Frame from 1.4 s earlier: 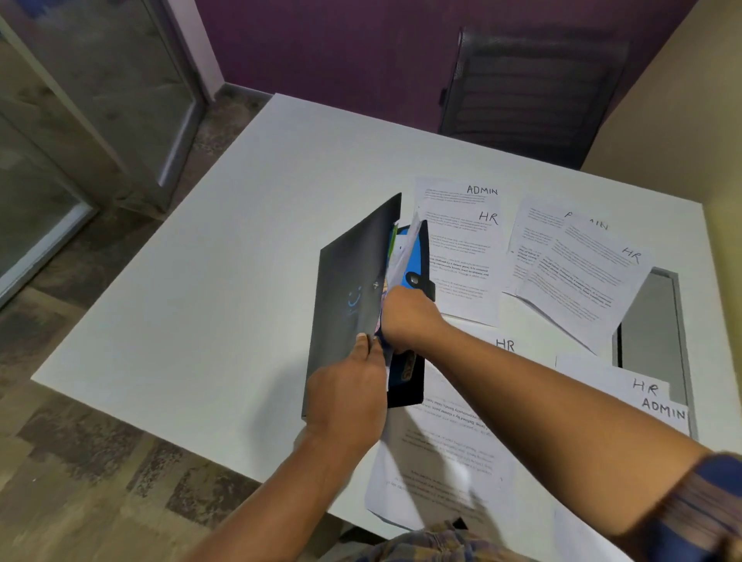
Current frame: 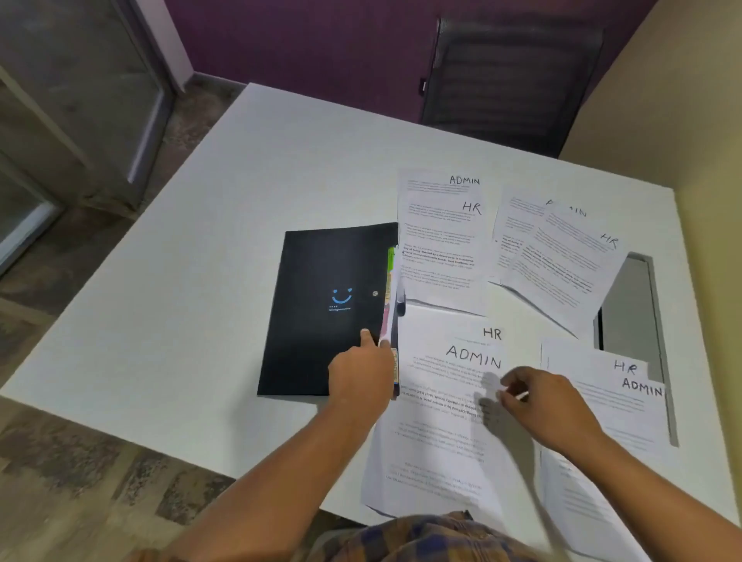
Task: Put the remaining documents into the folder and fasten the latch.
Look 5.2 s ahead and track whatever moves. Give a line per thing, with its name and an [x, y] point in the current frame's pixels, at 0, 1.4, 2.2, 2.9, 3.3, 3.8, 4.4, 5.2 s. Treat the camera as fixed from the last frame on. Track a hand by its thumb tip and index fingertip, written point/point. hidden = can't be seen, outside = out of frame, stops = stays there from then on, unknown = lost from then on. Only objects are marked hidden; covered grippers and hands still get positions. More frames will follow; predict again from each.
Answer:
sheet marked ADMIN: [443, 429] [482, 446] [540, 454] [583, 440] [680, 336] [665, 313] hidden hidden
sheet marked ADMIN: [614, 440] outside outside outside outside outside outside [741, 220]
left hand: [382, 374]/[384, 329] [423, 440]/[373, 428] [440, 435]/[431, 425] [474, 421]/[473, 409] [510, 404]/[521, 405] [483, 369]/[503, 366] [490, 375]/[500, 358] [448, 242]/[453, 247]
right hand: [497, 393]/[501, 386] [640, 474]/[685, 493] [662, 484]/[673, 500] [685, 468]/[642, 454] [619, 432]/[611, 430] [607, 403]/[614, 389] [601, 408]/[593, 389] [585, 338]/[578, 336]

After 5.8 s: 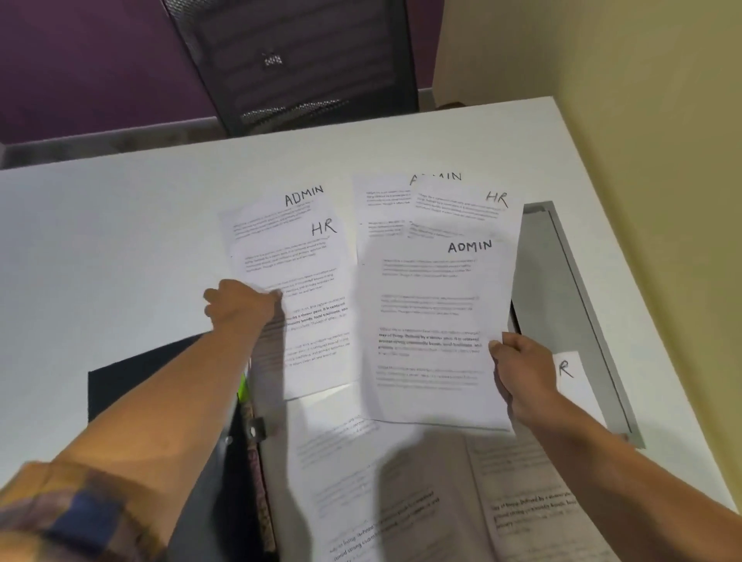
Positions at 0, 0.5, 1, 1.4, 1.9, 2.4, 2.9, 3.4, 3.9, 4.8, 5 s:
sheet marked ADMIN: [436, 327] [436, 333] [435, 332] [427, 305] [412, 258] [400, 282] [414, 252] hidden hidden hidden hidden
sheet marked ADMIN: [269, 226] [268, 208] [232, 168] [403, 355] [416, 410] [428, 443] [415, 400] [432, 379] [412, 336] [353, 339] [353, 347]
sheet marked ADMIN: [384, 212] [384, 212] [384, 212] [384, 212] [384, 212] [384, 212] [384, 212] [384, 212] [384, 212] [433, 230] [431, 233]
left hand: [283, 290]/[238, 297] [249, 266]/[251, 271] [137, 191]/[154, 176] [301, 352]/[317, 343] [329, 401]/[336, 408] [349, 417]/[351, 399] [331, 407]/[351, 400] [362, 402]/[363, 393] [353, 379]/[362, 370] [309, 363]/[309, 352] [308, 371]/[308, 362]
right hand: [495, 349]/[491, 354] [492, 343]/[487, 338] [492, 342]/[486, 336] [493, 351]/[485, 345] [476, 410]/[464, 389] [478, 421]/[474, 388] [496, 403]/[477, 397] [468, 410]/[491, 367] [463, 321]/[455, 324] [461, 309]/[475, 294] [445, 309]/[488, 296]

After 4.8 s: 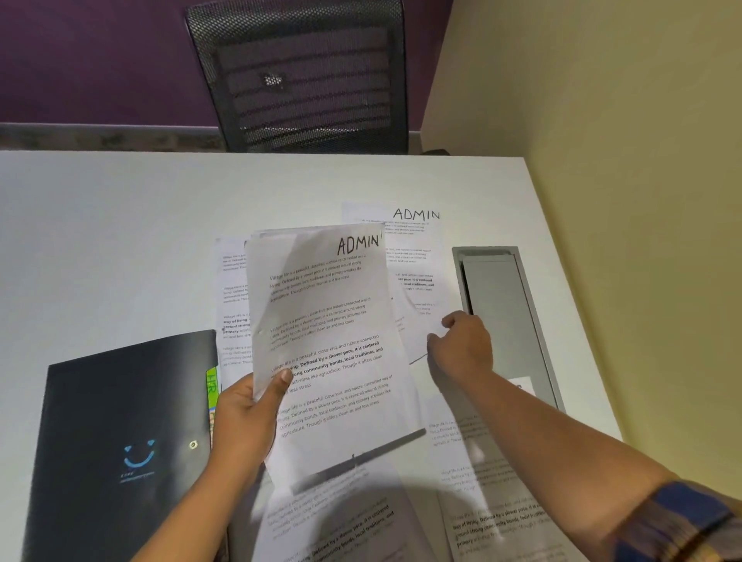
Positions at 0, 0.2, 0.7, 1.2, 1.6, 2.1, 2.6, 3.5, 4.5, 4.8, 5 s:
sheet marked ADMIN: [330, 353] [329, 361] [348, 377] [346, 379] [345, 381] [294, 415] [369, 344] hidden hidden hidden hidden
sheet marked ADMIN: [412, 261] [408, 263] [400, 259] [398, 260] [492, 202] [417, 514] outside outside outside outside outside
left hand: [288, 372]/[289, 361] [285, 380]/[286, 371] [311, 392]/[313, 392] [314, 398]/[313, 389] [308, 398]/[309, 390] [327, 481]/[325, 452] [284, 539]/[305, 517] outside outside [246, 547]/outside [228, 533]/[145, 515]
right hand: [431, 335]/[445, 322] [417, 334]/[456, 326] [425, 318]/[461, 316] [441, 316]/[448, 314] [571, 250]/[562, 250] [509, 525]/[507, 515] outside/[461, 530] outside outside [475, 559]/outside [492, 560]/outside

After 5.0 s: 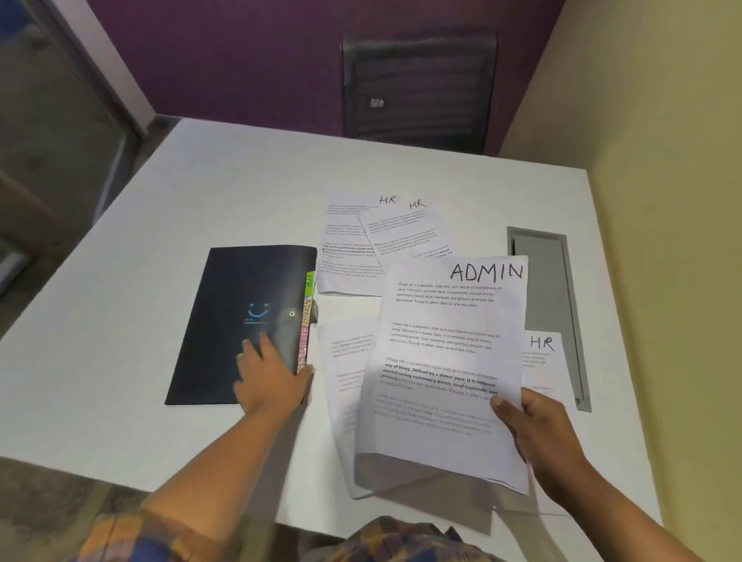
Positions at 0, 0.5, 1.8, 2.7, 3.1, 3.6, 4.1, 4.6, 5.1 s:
black expanding folder: [246, 322] [245, 324] [249, 316] [241, 312] [245, 305] [251, 320] [253, 332] [230, 329] [230, 329]
sheet marked ADMIN: [446, 369] [444, 355] [344, 289] [278, 295] [257, 292] [256, 310] hidden hidden hidden
sheet marked HR: [348, 394] [348, 394] [348, 394] [348, 394] [348, 394] [348, 394] [348, 394] [391, 396] [426, 400]
sheet marked HR: [548, 382] [548, 382] [548, 382] [548, 382] [548, 382] [548, 382] [548, 382] [516, 416] [518, 414]
left hand: [310, 365]/[262, 337] [296, 373]/[271, 329] [217, 339]/[223, 298] [231, 335]/[226, 297] [225, 327]/[214, 292] [239, 337]/[235, 296] [309, 384]/[312, 358] [370, 423]/[335, 401] [361, 410]/[364, 418]
right hand: [499, 396]/[486, 405] [487, 389]/[476, 380] [393, 312]/[380, 309] [312, 307]/[315, 321] [275, 299]/[284, 297] [292, 319]/[291, 319] [470, 435]/[466, 434] [560, 442]/[577, 432] [554, 439]/[572, 443]

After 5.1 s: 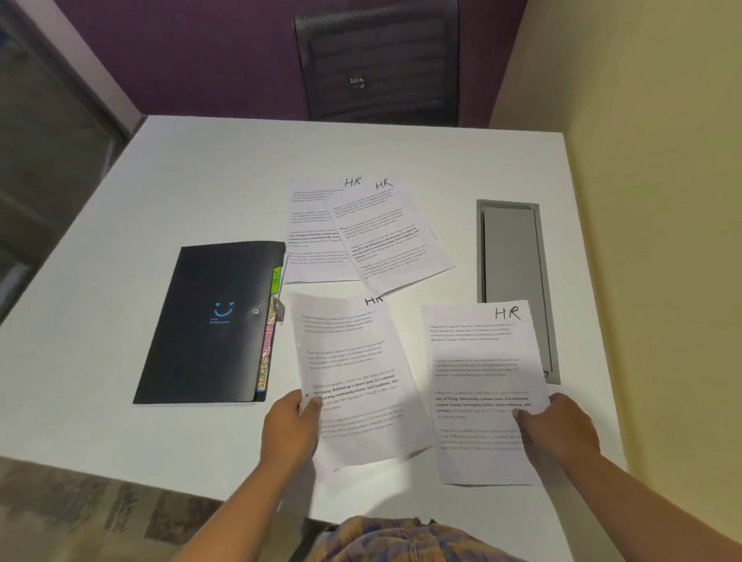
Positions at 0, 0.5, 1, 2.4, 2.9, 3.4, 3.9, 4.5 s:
sheet marked HR: [357, 380] [354, 358] [332, 312] [279, 132] [246, 155] [224, 169] [222, 156] [229, 136]
sheet marked HR: [485, 389] [508, 362] [423, 360] [315, 238] [283, 250] [268, 259] [269, 256] [268, 228]
sheet marked HR: [388, 238] [388, 238] [388, 238] [394, 221] [364, 206] [334, 211] [383, 170] [357, 261]
sheet marked HR: [315, 234] [315, 234] [315, 234] hidden hidden [356, 192] [417, 120] [438, 156]
left hand: [316, 393]/[320, 401] [305, 387]/[315, 402] [348, 357]/[359, 359] [264, 234]/[273, 237] [241, 255]/[250, 255] [223, 268]/[232, 268] [223, 260]/[231, 259] [279, 261]/[296, 258]
right hand: [516, 411]/[535, 415] [542, 383]/[532, 380] [465, 366]/[463, 357] [402, 244]/[433, 236] [392, 219]/[395, 224] [339, 246]/[359, 248] [413, 182]/[415, 185] [380, 278]/[396, 283]

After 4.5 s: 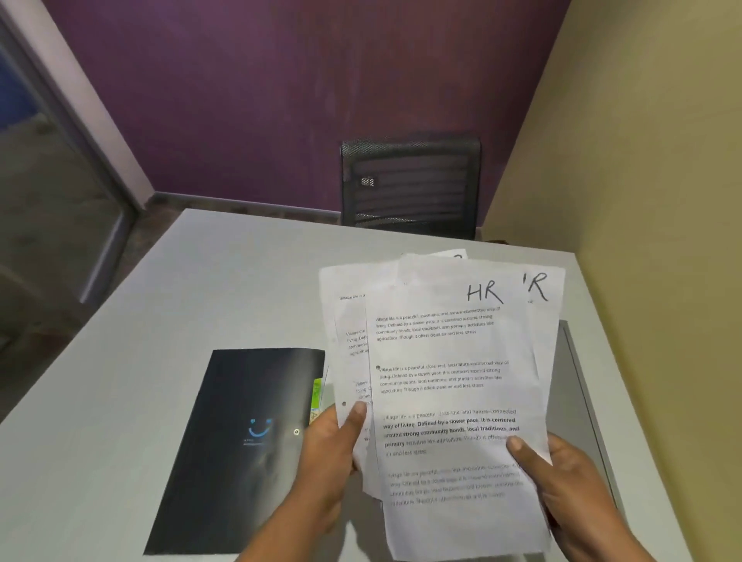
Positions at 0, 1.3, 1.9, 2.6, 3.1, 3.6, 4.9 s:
sheet marked HR: [342, 287] [389, 289] [405, 309] hidden hidden hidden hidden
sheet marked HR: [354, 365] [383, 379] [380, 388] hidden hidden hidden hidden
sheet marked HR: [454, 411] [556, 514] [549, 551] outside [560, 534] [536, 519] [468, 535]
sheet marked HR: [543, 319] [565, 350] [553, 378] [608, 463] hidden hidden hidden
left hand: [365, 403]/[379, 397] [418, 483]/[419, 429] [427, 453]/[416, 410] [456, 445]/[454, 414] [438, 454]/[450, 445] [413, 478]/[418, 477] [291, 508]/[265, 465]
right hand: [500, 446]/[490, 434] [535, 461]/[517, 453] [516, 483]/[513, 466] [537, 465]/[540, 439] [516, 478]/[521, 454] [526, 470]/[524, 464] [517, 518]/[505, 513]

